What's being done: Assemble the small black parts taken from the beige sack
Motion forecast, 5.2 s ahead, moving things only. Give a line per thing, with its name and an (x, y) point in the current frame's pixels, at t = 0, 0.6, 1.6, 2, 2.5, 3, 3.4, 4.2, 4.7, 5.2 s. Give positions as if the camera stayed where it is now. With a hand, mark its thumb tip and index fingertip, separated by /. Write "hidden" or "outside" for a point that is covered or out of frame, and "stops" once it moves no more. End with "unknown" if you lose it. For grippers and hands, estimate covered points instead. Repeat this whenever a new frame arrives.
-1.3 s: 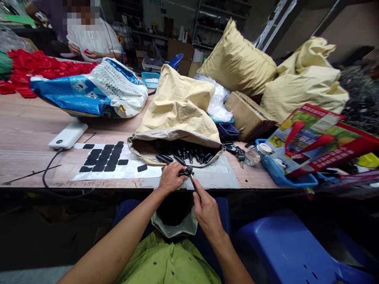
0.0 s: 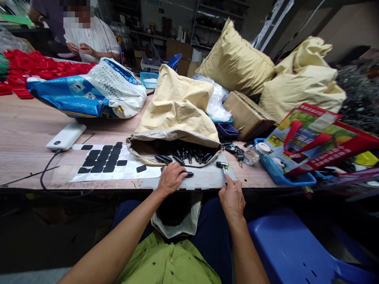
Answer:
small hammer with dark handle: (227, 181) (226, 186) (226, 186) (226, 186) (226, 186) (226, 186) (225, 185) (208, 186) (196, 186) (199, 187)
black pen-shaped part: (185, 174) (184, 174) (189, 178) (190, 180) (189, 185) (185, 205) hidden hidden hidden hidden
black pen-shaped part: (161, 160) (161, 160) (163, 159) (157, 158) (179, 167) (182, 170) (182, 168) (183, 172) stops
left hand: (186, 173)/(186, 173) (183, 170)/(183, 174) (168, 159)/(168, 159) (162, 160)/(156, 158) (181, 170)/(182, 166) (182, 172)/(184, 168) (183, 170)/(185, 167) (185, 174)/(187, 171) stops
right hand: (226, 185)/(225, 175) (197, 180)/(198, 170) (190, 178)/(191, 182) (190, 179)/(191, 183) (189, 184)/(190, 185) (183, 209)/(182, 202) (218, 182)/(218, 178) unknown

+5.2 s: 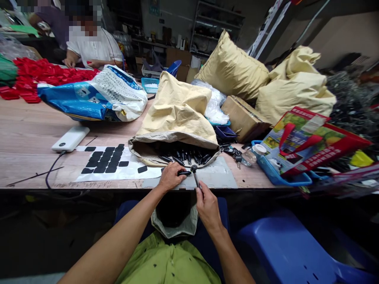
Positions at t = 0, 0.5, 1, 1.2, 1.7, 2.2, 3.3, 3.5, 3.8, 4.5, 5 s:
small hammer with dark handle: (198, 187) (216, 186) (222, 184) (228, 179) (225, 170) (226, 172) (226, 171) (230, 171) (209, 183) (199, 185) (226, 182)
black pen-shaped part: (183, 173) (182, 171) (182, 172) (182, 173) (183, 179) (176, 212) hidden hidden hidden hidden hidden
black pen-shaped part: (166, 159) (166, 159) (166, 159) (166, 159) (166, 159) (166, 159) (184, 175) stops
left hand: (185, 175)/(186, 172) (183, 167)/(183, 173) (184, 168)/(183, 174) (185, 170)/(185, 174) (187, 177)/(186, 177) (183, 213)/(183, 212) (187, 178)/(186, 173) (185, 176)/(185, 173) (186, 177)/(185, 173) (186, 177)/(185, 174) (186, 170)/(184, 175)
right hand: (199, 188)/(197, 179) (216, 188)/(215, 179) (223, 185)/(222, 177) (228, 178)/(228, 171) (224, 169)/(226, 164) (224, 169)/(226, 164) (224, 169)/(227, 164) (229, 169)/(231, 165) (209, 185)/(208, 174) (200, 188)/(195, 175) (225, 183)/(224, 173)

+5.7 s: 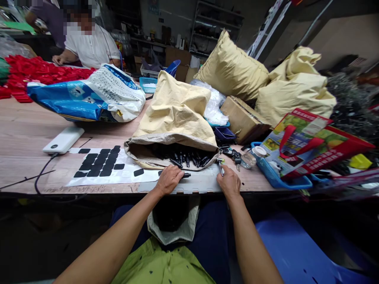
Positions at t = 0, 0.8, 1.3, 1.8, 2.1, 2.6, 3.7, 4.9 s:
small hammer with dark handle: (224, 177) (223, 178) (223, 179) (222, 178) (224, 176) (198, 186) (228, 173) (226, 173)
black pen-shaped part: (182, 175) (172, 213) hidden hidden hidden hidden hidden hidden
black pen-shaped part: (176, 163) (176, 163) (176, 163) (186, 176) (186, 175) (187, 175) (186, 174) (185, 218)
left hand: (184, 172)/(180, 180) (178, 213)/(177, 212) (176, 166)/(178, 163) (188, 179)/(187, 174) (186, 178)/(186, 174) (186, 178)/(186, 175) (185, 170)/(182, 178) (184, 216)/(183, 216)
right hand: (221, 174)/(220, 166) (222, 171)/(223, 166) (223, 171)/(223, 167) (222, 170)/(223, 167) (223, 171)/(223, 171) (198, 186)/(193, 174) (226, 170)/(226, 164) (224, 166)/(226, 162)

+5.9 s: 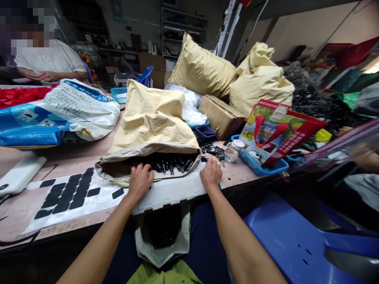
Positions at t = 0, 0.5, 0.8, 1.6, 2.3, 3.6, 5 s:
small hammer with dark handle: (210, 173) (210, 173) (210, 173) (210, 173) (211, 172) (180, 195) (215, 180)
black pen-shaped part: hidden (143, 173) (145, 173) (168, 185) stops
left hand: (150, 170)/(150, 169) (146, 173)/(144, 167) (148, 174)/(147, 171) (170, 186)/(169, 182) stops
right hand: (208, 165)/(210, 160) (208, 166)/(209, 160) (208, 166)/(209, 160) (208, 165)/(209, 160) (208, 165)/(210, 160) (178, 191)/(172, 180) (176, 182)/(174, 177)

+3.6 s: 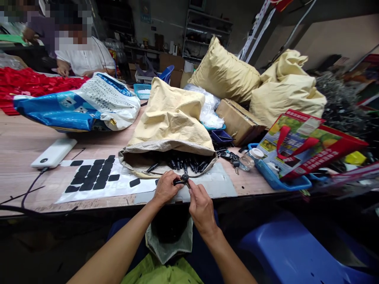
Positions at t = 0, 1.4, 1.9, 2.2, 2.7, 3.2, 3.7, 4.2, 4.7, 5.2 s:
small hammer with dark handle: (193, 195) (228, 186) stops
right hand: (192, 191)/(187, 179) (189, 182)/(188, 176) (183, 181)/(183, 181) (183, 181)/(184, 185) (184, 181)/(184, 187) (181, 184)/(186, 187) (182, 184)/(184, 185) (182, 182)/(184, 185) (182, 183)/(183, 182) (183, 182)/(182, 183)

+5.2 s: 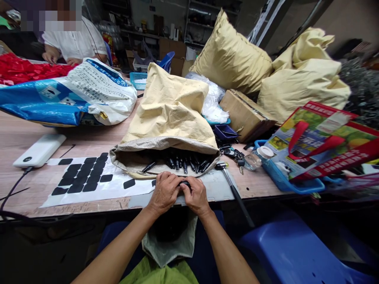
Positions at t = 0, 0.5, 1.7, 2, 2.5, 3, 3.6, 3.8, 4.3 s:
left hand: (180, 186)/(185, 180) (177, 185)/(182, 182) (182, 187)/(185, 183) (180, 187)/(183, 185) (182, 187)/(184, 185) (177, 186)/(180, 186) (180, 185)/(184, 182) (181, 186)/(184, 183) (182, 187)/(185, 179)

